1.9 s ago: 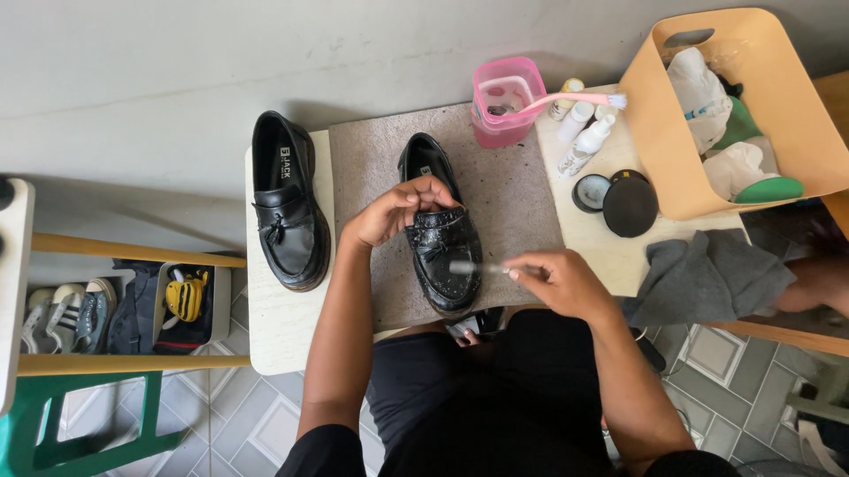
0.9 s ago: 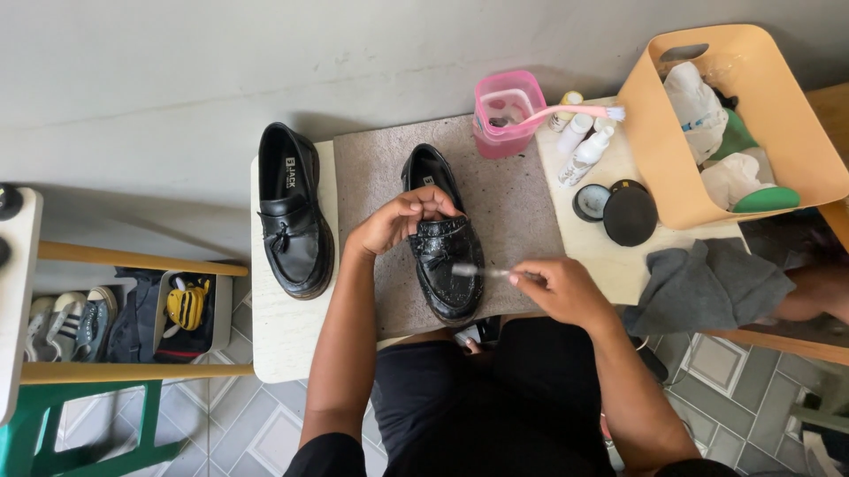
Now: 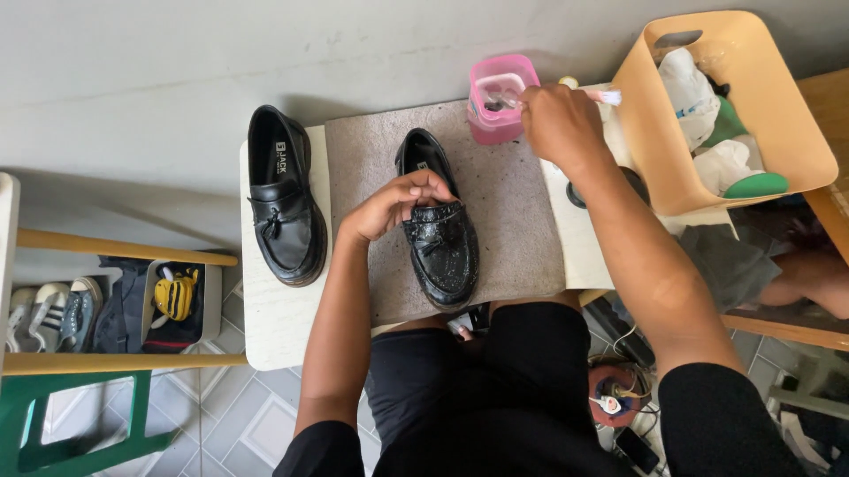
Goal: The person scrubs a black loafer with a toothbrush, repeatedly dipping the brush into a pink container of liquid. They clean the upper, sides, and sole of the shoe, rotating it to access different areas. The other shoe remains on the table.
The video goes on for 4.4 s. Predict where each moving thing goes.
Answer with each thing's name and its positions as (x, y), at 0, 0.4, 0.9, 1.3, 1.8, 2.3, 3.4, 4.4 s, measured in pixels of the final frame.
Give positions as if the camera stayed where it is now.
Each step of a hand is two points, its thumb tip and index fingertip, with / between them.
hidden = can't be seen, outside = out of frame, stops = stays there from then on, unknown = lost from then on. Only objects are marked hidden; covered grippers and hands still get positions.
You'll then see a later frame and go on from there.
clear toothbrush: (516, 101) (521, 99) (482, 240) (472, 252) (477, 254) (480, 241) hidden hidden
left hand: (422, 195)/(447, 196) (433, 225)/(449, 197) (445, 225)/(452, 177) (428, 208)/(448, 181) (426, 210)/(449, 188) (425, 196)/(445, 186) (402, 365)/(405, 358) (427, 349)/(425, 332)
right hand: (528, 107)/(526, 109) (545, 110)/(534, 107) (509, 252)/(494, 240) (491, 274)/(484, 260) (494, 277)/(489, 262) (497, 262)/(493, 248) (532, 150)/(533, 115) (550, 331)/(564, 292)

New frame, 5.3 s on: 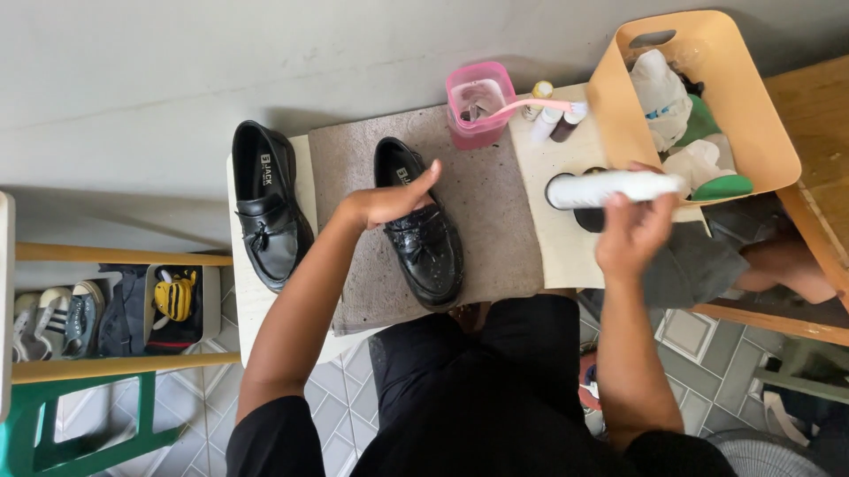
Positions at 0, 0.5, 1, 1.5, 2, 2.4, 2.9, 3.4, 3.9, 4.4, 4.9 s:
black tassel loafer: (419, 225) (459, 178) (441, 161) (432, 158) (402, 106) (401, 93) (419, 79) (420, 73) (429, 89) (423, 94) (421, 99)
clear toothbrush: hidden hidden hidden hidden hidden hidden (508, 117) (531, 112) (527, 118) (531, 116) (547, 110)
white spray bottle: (610, 189) (635, 272) (544, 192) (559, 156) (566, 186) (571, 173) (555, 196) stops
left hand: (430, 155)/(439, 208) (353, 142)/(443, 155) (342, 172)/(442, 136) (343, 171)/(435, 126) (283, 148)/(382, 90) (280, 128)/(374, 73) (297, 105)/(393, 45) (294, 89)/(404, 45) (310, 75)/(417, 55) (306, 75)/(414, 59) (317, 76)/(416, 63)
right hand: (613, 191)/(638, 172) (655, 276)/(643, 250) (531, 201)/(529, 162) (557, 167)/(561, 130) (557, 196)/(585, 158) (565, 184)/(603, 145) (489, 124)/(484, 96) (536, 124)/(544, 126) (544, 151)/(535, 152) (549, 164)/(531, 155) (560, 160)/(545, 163)

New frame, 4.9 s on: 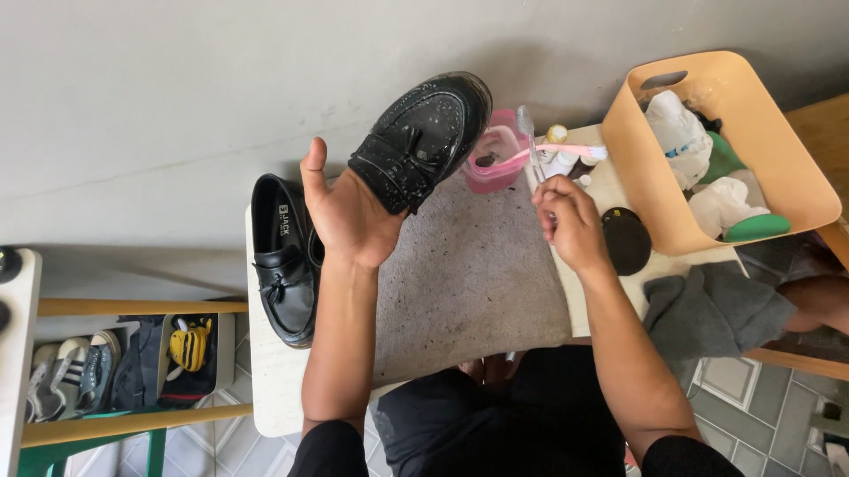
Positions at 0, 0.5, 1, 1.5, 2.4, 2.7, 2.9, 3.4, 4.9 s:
black tassel loafer: (411, 150) (383, 164) (380, 155) (391, 153) stops
clear toothbrush: (533, 152) (449, 151) (452, 168) (483, 132) (468, 155) (461, 138) (455, 146) (438, 179) (442, 167)
left hand: (314, 136)/(404, 119) (283, 165)/(372, 129) (281, 162)/(367, 120) (283, 162)/(375, 123) (276, 181)/(386, 118) (296, 190)/(395, 129) (307, 201)/(393, 128) (293, 217)/(404, 153) (292, 266)/(405, 147)
right hand: (549, 197)/(536, 201) (491, 165)/(501, 174) (500, 173)/(505, 183) (532, 144)/(530, 160) (514, 166)/(523, 185) (502, 156)/(515, 179) (498, 160)/(511, 182) (485, 184)/(501, 203) (487, 178)/(502, 206)

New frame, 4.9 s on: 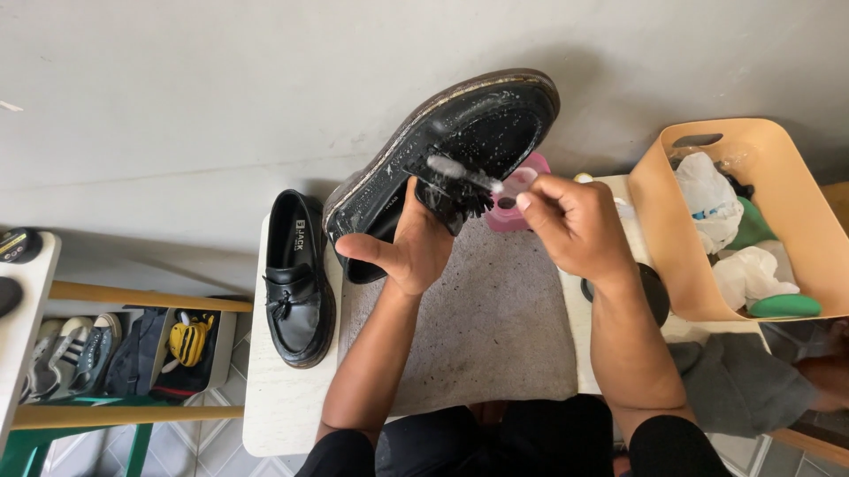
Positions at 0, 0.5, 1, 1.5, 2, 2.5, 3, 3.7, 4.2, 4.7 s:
black tassel loafer: (444, 159) (436, 161) (441, 151) (428, 149) (425, 143) (423, 147) (435, 149) (446, 158) stops
clear toothbrush: (482, 180) (477, 204) (477, 197) (472, 182) (465, 205) (472, 183) (465, 202) (485, 182) (478, 210) (483, 189)
left hand: (333, 257)/(456, 156) (355, 264)/(451, 182) (307, 245)/(443, 150) (299, 239)/(413, 128) (297, 236)/(410, 118) (311, 245)/(416, 129) (307, 243)/(435, 140) (350, 270)/(439, 143) (350, 272)/(437, 148) (371, 290)/(447, 153)
right hand: (524, 196)/(536, 224) (518, 208)/(534, 235) (518, 202)/(539, 232) (514, 196)/(530, 222) (504, 211)/(520, 236) (514, 193)/(530, 224) (501, 211)/(521, 236) (527, 193)/(542, 225) (514, 218)/(537, 247) (526, 200)/(539, 231)

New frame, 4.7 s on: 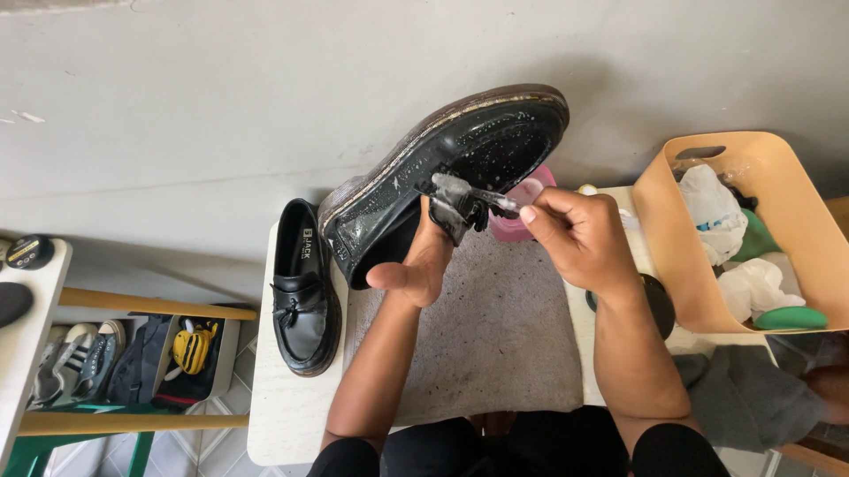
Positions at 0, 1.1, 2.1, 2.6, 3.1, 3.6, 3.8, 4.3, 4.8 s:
black tassel loafer: (444, 170) (441, 168) (425, 141) (427, 140) (432, 142) (443, 143) (439, 146) (422, 157) (422, 158)
clear toothbrush: (487, 197) (486, 210) (480, 199) (481, 226) (494, 209) (482, 209) (484, 209) (548, 165) (527, 188)
left hand: (374, 296)/(452, 162) (377, 295)/(457, 162) (291, 227)/(390, 130) (291, 213)/(386, 133) (297, 211)/(385, 139) (297, 222)/(407, 133) (298, 236)/(412, 131) (310, 252)/(407, 134) (311, 247)/(414, 129)
right hand: (529, 209)/(542, 239) (529, 217)/(545, 245) (522, 208)/(533, 235) (519, 223)/(534, 244) (531, 210)/(548, 232) (518, 205)/(532, 232) (519, 210)/(533, 235) (580, 182)/(590, 212) (535, 200)/(533, 193)

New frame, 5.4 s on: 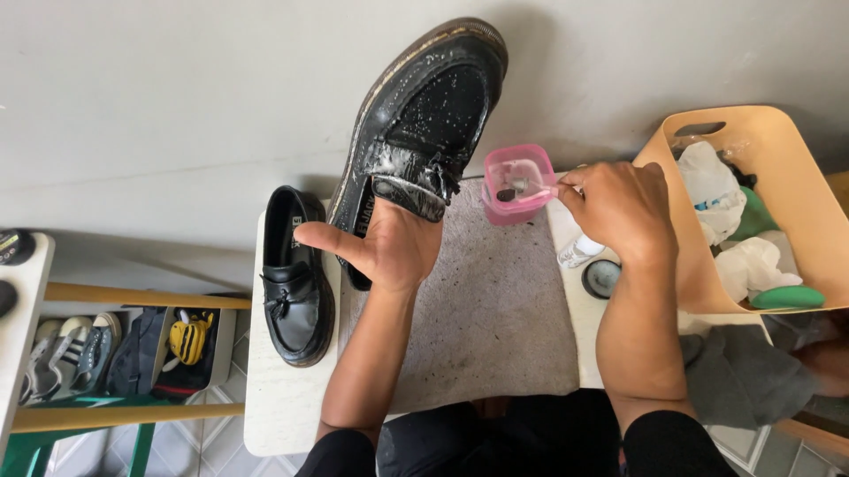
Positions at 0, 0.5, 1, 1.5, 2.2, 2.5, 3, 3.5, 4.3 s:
black tassel loafer: (419, 139) (424, 138) (426, 143) (441, 142) (447, 135) (448, 137) (445, 153) (452, 159) (443, 145)
clear toothbrush: (541, 189) (543, 187) (474, 177) (476, 188) (479, 186) (471, 213) (478, 177) (474, 193) (489, 190)
left hand: (300, 239)/(405, 112) (305, 231)/(412, 110) (307, 239)/(417, 118) (307, 222)/(425, 115) (307, 190)/(415, 115) (310, 194)/(420, 117) (317, 202)/(433, 123) (321, 203)/(448, 127) (311, 192)/(394, 128)
right hand: (564, 188)/(562, 186) (571, 185)/(574, 185) (510, 201)/(496, 179) (517, 206)/(502, 191) (521, 202)/(508, 189) (509, 220)/(493, 208) (514, 197)/(501, 180) (512, 205)/(496, 194) (528, 205)/(517, 189)

